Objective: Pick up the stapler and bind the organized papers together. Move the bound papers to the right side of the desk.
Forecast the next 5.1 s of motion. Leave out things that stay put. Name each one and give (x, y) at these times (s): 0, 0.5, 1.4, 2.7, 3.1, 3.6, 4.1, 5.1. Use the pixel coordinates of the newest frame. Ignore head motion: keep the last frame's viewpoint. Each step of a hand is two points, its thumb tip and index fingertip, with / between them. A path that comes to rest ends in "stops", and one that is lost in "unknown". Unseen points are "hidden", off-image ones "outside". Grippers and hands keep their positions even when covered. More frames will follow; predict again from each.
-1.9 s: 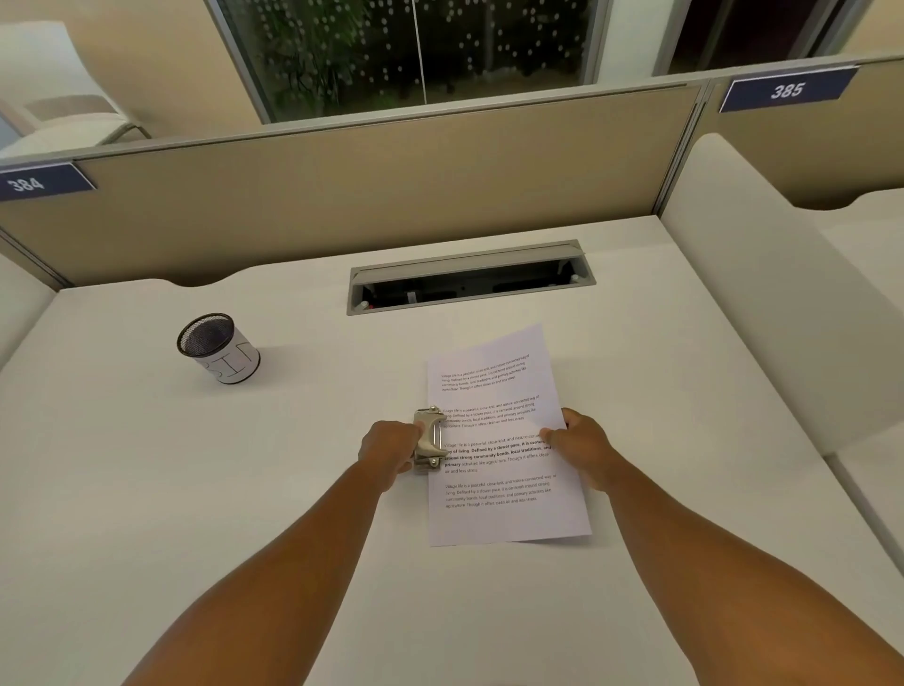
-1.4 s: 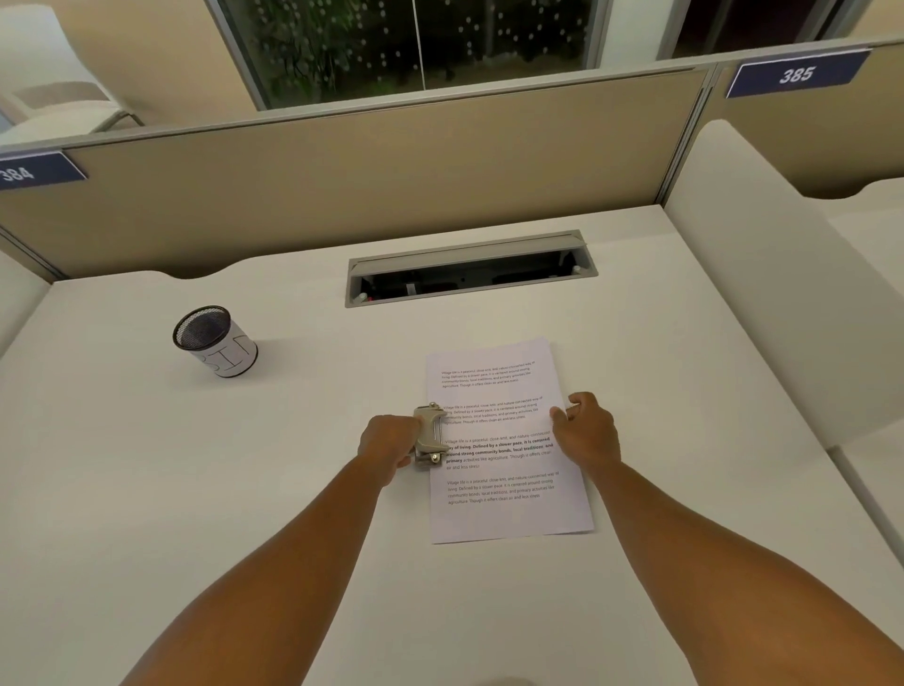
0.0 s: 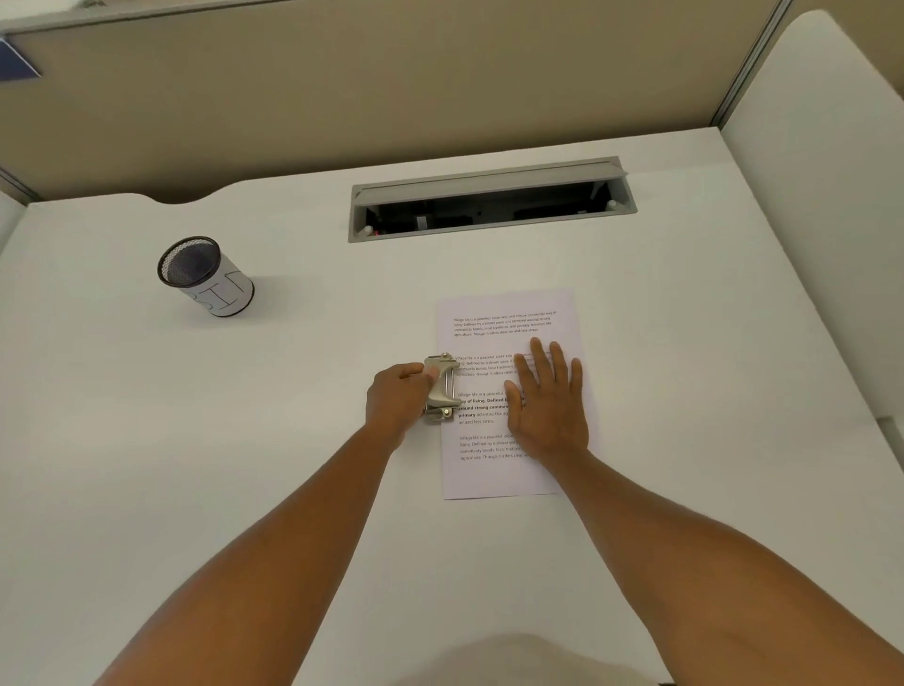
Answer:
printed white paper sheets: (514, 393) (514, 393) (514, 393) (514, 393) (514, 393) (514, 393) (539, 387) (537, 314)
metal stapler (hole-punch style): (439, 388) (439, 389) (439, 388) (444, 398) (447, 401) (455, 407) stops
left hand: (433, 371)/(432, 377) (432, 370)/(423, 365) (432, 366)/(426, 365) (416, 428)/(427, 430) (434, 437)/(445, 439) (471, 433)/(447, 439) (501, 419)/(499, 403) (467, 347)/(473, 363)
right hand: (513, 387)/(523, 359) (514, 385)/(522, 357) (511, 383)/(521, 356) (529, 400)/(546, 371) (536, 415)/(549, 384) (549, 416)/(563, 389) (573, 405)/(585, 388) (619, 350)/(616, 346)

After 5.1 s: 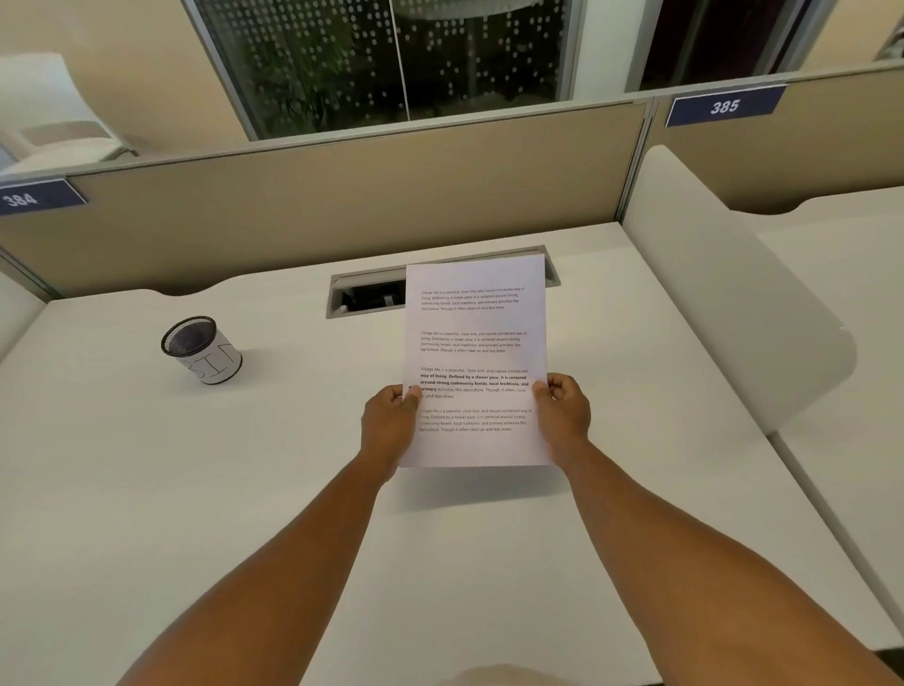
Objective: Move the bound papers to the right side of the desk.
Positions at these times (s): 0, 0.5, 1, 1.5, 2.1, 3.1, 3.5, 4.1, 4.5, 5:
printed white paper sheets: (476, 362) (480, 363) (482, 362) (521, 367) (583, 354) (616, 345) (620, 349) (625, 342) stops
left hand: (415, 386)/(421, 400) (407, 365)/(414, 373) (413, 344)/(420, 351) (463, 359)/(465, 354) (535, 335)/(535, 332) (570, 346)/(555, 323) (576, 349)/(560, 325) (568, 344)/(548, 320) (541, 341)/(524, 316) (460, 363)/(442, 339)
right hand: (541, 385)/(540, 383) (546, 381)/(545, 380) (552, 376)/(550, 374) (594, 374)/(586, 366) (653, 356)/(655, 336) (659, 338)/(668, 330) (655, 346)/(660, 340) (628, 337)/(638, 328) (589, 328)/(599, 316) (520, 353)/(529, 334)

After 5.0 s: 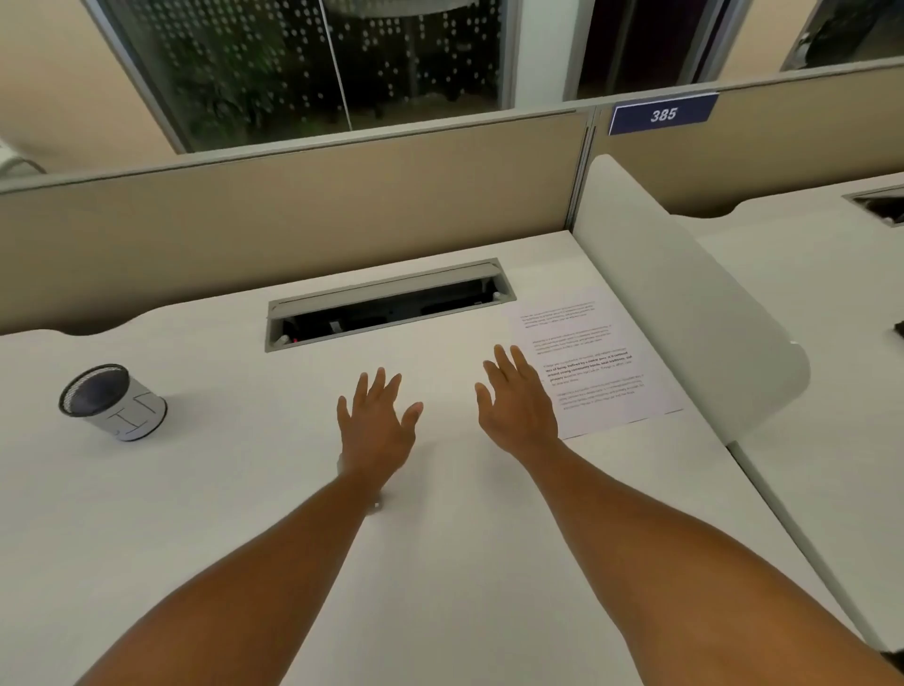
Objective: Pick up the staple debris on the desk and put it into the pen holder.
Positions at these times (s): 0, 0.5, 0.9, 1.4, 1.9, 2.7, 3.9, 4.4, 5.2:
metal stapler (hole-punch style): (367, 491) (367, 491) (363, 478) (363, 478) (315, 467) (199, 510) (190, 514) stops
left hand: (416, 400)/(395, 372) (343, 445)/(332, 426) (344, 456)/(338, 460) (340, 459)/(347, 481) (284, 447)/(293, 468) (162, 492)/(173, 521) (264, 474)/(258, 469) (338, 501)/(338, 496) (362, 499)/(364, 500)
right hand: (480, 385)/(488, 362) (427, 428)/(433, 402) (411, 458)/(416, 435) (395, 468)/(398, 441) (396, 470)/(399, 442) (396, 469)/(399, 442) (364, 456)/(367, 457) (376, 452)/(368, 456) (386, 462)/(378, 465)

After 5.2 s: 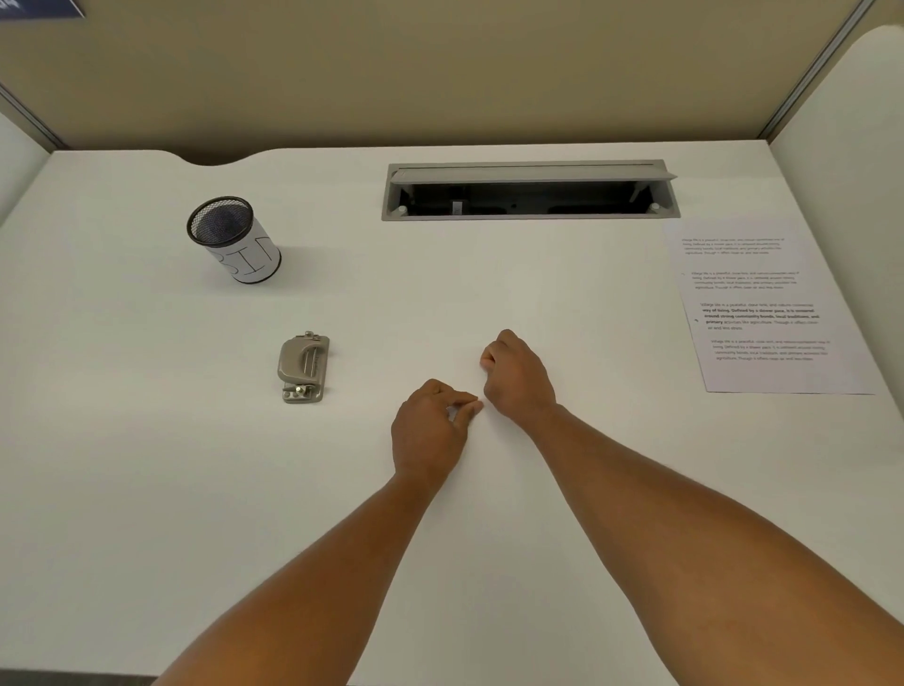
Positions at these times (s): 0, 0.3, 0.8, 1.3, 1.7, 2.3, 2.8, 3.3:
tiny debris scrap: (484, 362) (489, 367) (491, 373) (417, 338) (344, 292) (246, 224) (232, 211) hidden
tiny debris scrap: (480, 406) (479, 402) (451, 382) (391, 337) (322, 287) (226, 225) (211, 212) hidden
left hand: (477, 399)/(475, 399) (469, 396)/(471, 404) (428, 384)/(445, 385) (376, 334)/(380, 341) (304, 281)/(310, 291) (208, 218)/(213, 229) (190, 209)/(205, 212) (205, 209)/(197, 215)
right hand: (503, 366)/(492, 368) (505, 369)/(497, 374) (507, 380)/(494, 381) (432, 348)/(415, 351) (355, 297)/(343, 302) (246, 220)/(239, 229) (232, 206)/(227, 219) (223, 213)/(219, 214)

